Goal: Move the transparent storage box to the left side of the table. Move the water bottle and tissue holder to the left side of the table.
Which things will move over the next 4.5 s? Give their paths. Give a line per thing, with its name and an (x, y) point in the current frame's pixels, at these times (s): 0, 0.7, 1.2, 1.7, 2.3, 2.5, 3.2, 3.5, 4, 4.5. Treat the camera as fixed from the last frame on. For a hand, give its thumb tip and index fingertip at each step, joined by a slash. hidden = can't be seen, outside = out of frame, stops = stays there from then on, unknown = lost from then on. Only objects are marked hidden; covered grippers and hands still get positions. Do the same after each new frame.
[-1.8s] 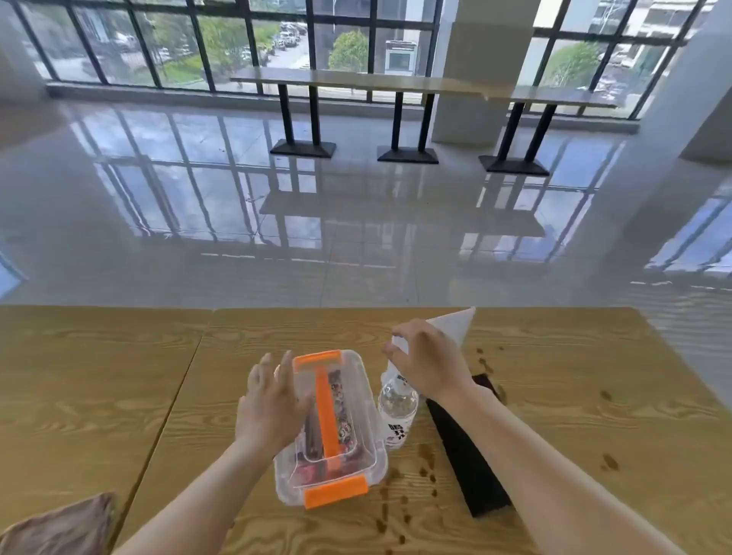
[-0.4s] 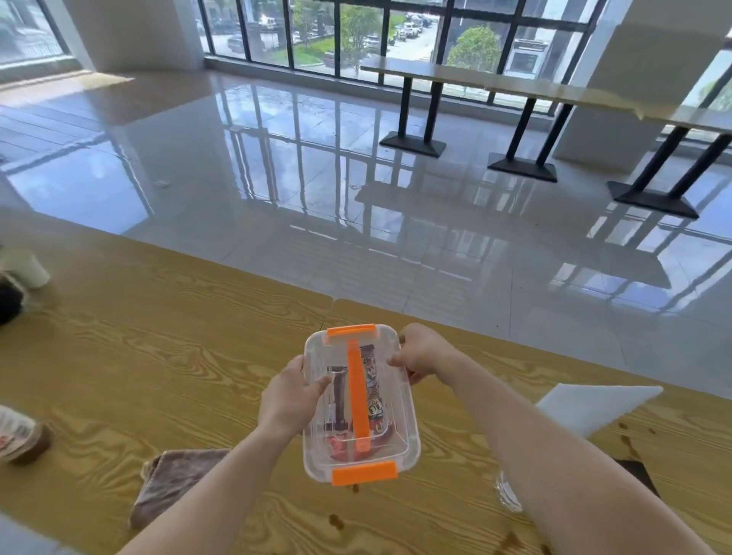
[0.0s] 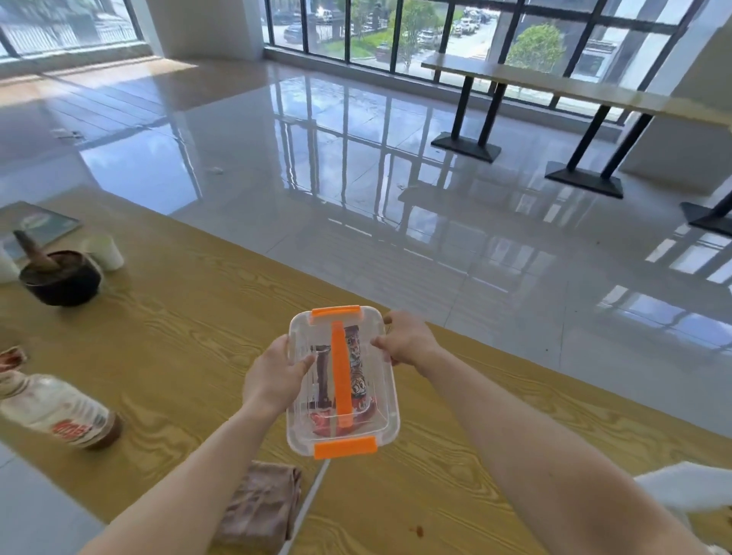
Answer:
clear storage box with orange handle: (342, 381) (232, 346) stops
clear water bottle with white label: outside outside outside outside outside outside outside outside (652, 549) (532, 459)
white plastic stand holder: (689, 486) (689, 486) (689, 486) (689, 486) (689, 486) (689, 486) (689, 486) (701, 489) (594, 441) (454, 406)
left hand: (313, 351)/(302, 343) (199, 310)/(188, 299) (215, 316)/(196, 291) (311, 353)/(295, 313) (532, 477)/(517, 415) (599, 517)/(582, 451) (709, 483)/(692, 435) (690, 468)/(682, 476) (575, 406)/(587, 410) (411, 371)/(422, 374)
right hand: (371, 339)/(381, 330) (264, 309)/(271, 306) (263, 313)/(283, 298) (365, 368)/(384, 339) outside/(594, 530) outside outside (681, 554)/(692, 522) (667, 533)/(671, 520) (537, 440)/(547, 424)

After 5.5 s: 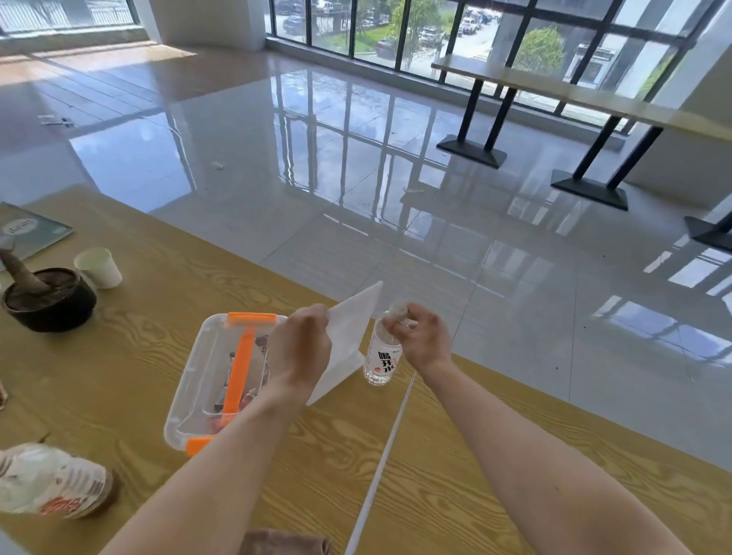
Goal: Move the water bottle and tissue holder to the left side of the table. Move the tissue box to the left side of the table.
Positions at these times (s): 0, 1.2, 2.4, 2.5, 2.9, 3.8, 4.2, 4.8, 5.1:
white plastic stand holder: (347, 338) (349, 316) (338, 321) stops
black tissue box: outside outside outside outside outside outside outside (511, 520) (415, 483)
left hand: (305, 328)/(317, 333) (330, 329)/(329, 297) outside/(688, 545) outside outside outside outside/(709, 550) (497, 493)/(459, 436) (397, 457)/(360, 411)
right hand: (383, 318)/(389, 313) (391, 324)/(409, 305) outside outside outside outside outside (537, 530)/(551, 520) (439, 485)/(452, 473)

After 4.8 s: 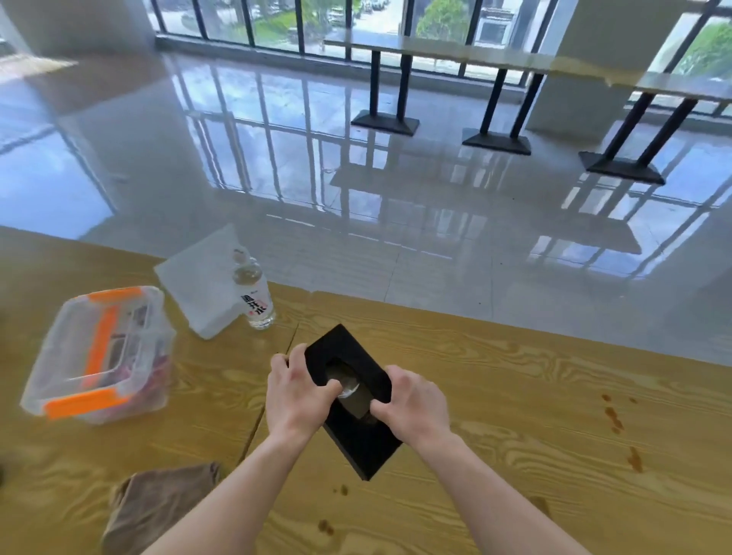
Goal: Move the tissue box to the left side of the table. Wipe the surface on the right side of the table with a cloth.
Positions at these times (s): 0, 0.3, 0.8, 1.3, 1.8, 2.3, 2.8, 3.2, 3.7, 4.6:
black tissue box: (353, 398) (278, 393) (245, 381) (238, 380) stops
brown cloth: (158, 503) (158, 503) (158, 503) (158, 503) (158, 503) (158, 503) (158, 503) (161, 506) outside (346, 552)
left hand: (337, 379)/(305, 344) (254, 374)/(218, 345) (220, 355)/(193, 331) (212, 351)/(201, 321) (217, 363)/(206, 336) (151, 481)/(141, 454) (133, 511)/(129, 485) (131, 522)/(136, 488) (255, 551)/(249, 501) outside/(249, 513)
right hand: (371, 399)/(382, 388) (292, 387)/(304, 376) (251, 374)/(266, 364) (232, 371)/(250, 366) (233, 374)/(253, 361) (238, 424)/(239, 403) (162, 535)/(165, 478) (179, 522)/(191, 495) outside outside/(346, 524)

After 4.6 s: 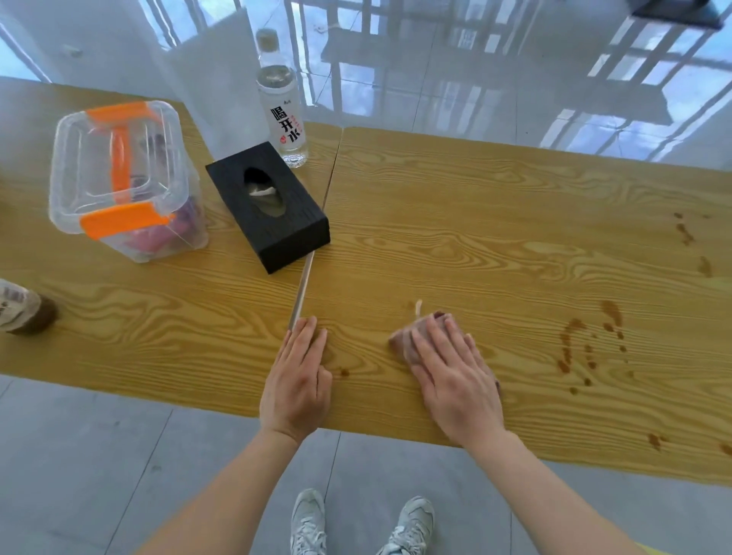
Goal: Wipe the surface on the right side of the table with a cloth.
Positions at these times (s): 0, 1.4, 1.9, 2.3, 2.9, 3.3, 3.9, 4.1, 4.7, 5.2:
brown cloth: (428, 347) (465, 373) (682, 415) (691, 407) (715, 392) (659, 351) (594, 388) (640, 345) (568, 364) (586, 361)
left hand: (318, 360)/(319, 328) (408, 351)/(410, 317) (505, 346)/(488, 299) (507, 347)/(489, 298) (528, 338)/(501, 291) stops
right hand: (419, 362)/(419, 331) (462, 396)/(456, 361) (674, 416)/(701, 402) (694, 407)/(723, 387) (703, 382)/(729, 371) (659, 352)/(676, 328) (606, 411)/(615, 372) (648, 347)/(665, 321) (579, 384)/(585, 349) (599, 379)/(603, 345)

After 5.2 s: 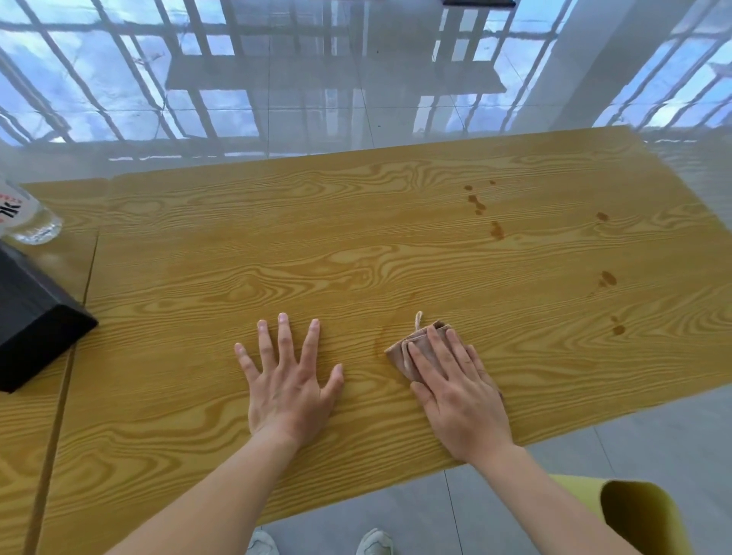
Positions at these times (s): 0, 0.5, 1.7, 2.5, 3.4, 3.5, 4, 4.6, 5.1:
brown cloth: (424, 354) (410, 363) (531, 331) (595, 346) (566, 325) (589, 328) (621, 315) (641, 276) (632, 269)
left hand: (339, 364)/(310, 318) (337, 363)/(311, 319) (375, 374)/(363, 329) (497, 320)/(485, 283) (498, 320)/(483, 284) (506, 313)/(483, 282) (526, 309)/(509, 272) stops
right hand: (417, 380)/(417, 342) (408, 391)/(399, 351) (506, 333)/(517, 309) (592, 368)/(589, 337) (558, 346)/(558, 311) (584, 350)/(585, 314) (617, 335)/(617, 304) (634, 280)/(638, 259) (623, 276)/(625, 255)

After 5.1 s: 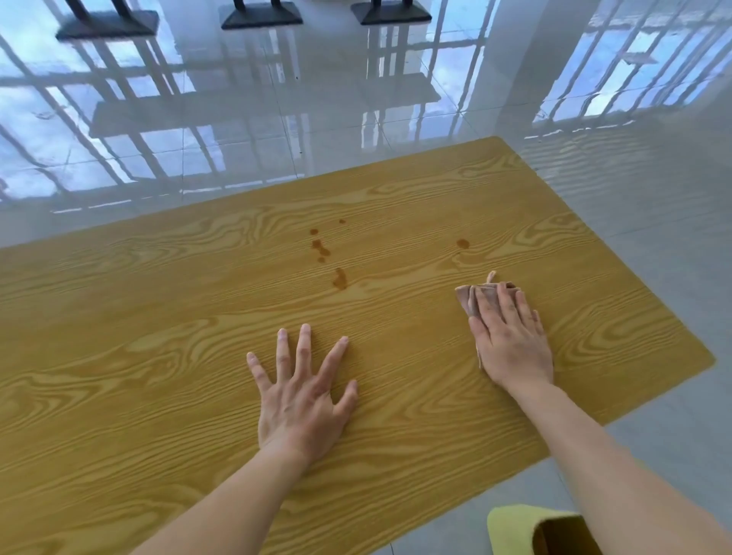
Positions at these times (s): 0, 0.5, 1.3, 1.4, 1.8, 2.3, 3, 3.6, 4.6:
brown cloth: (486, 306) (465, 290) (419, 293) (430, 298) (432, 303) (442, 263) (408, 271) (375, 244) (346, 264)
left hand: (354, 378)/(340, 333) (354, 378)/(341, 334) (305, 314)/(284, 279) stops
right hand: (475, 317)/(481, 288) (454, 300)/(459, 271) (411, 311)/(413, 281) (427, 320)/(425, 289) (428, 328)/(427, 295) (437, 282)/(437, 250) (416, 291)/(405, 260) (376, 260)/(362, 238) (341, 284)/(333, 256)

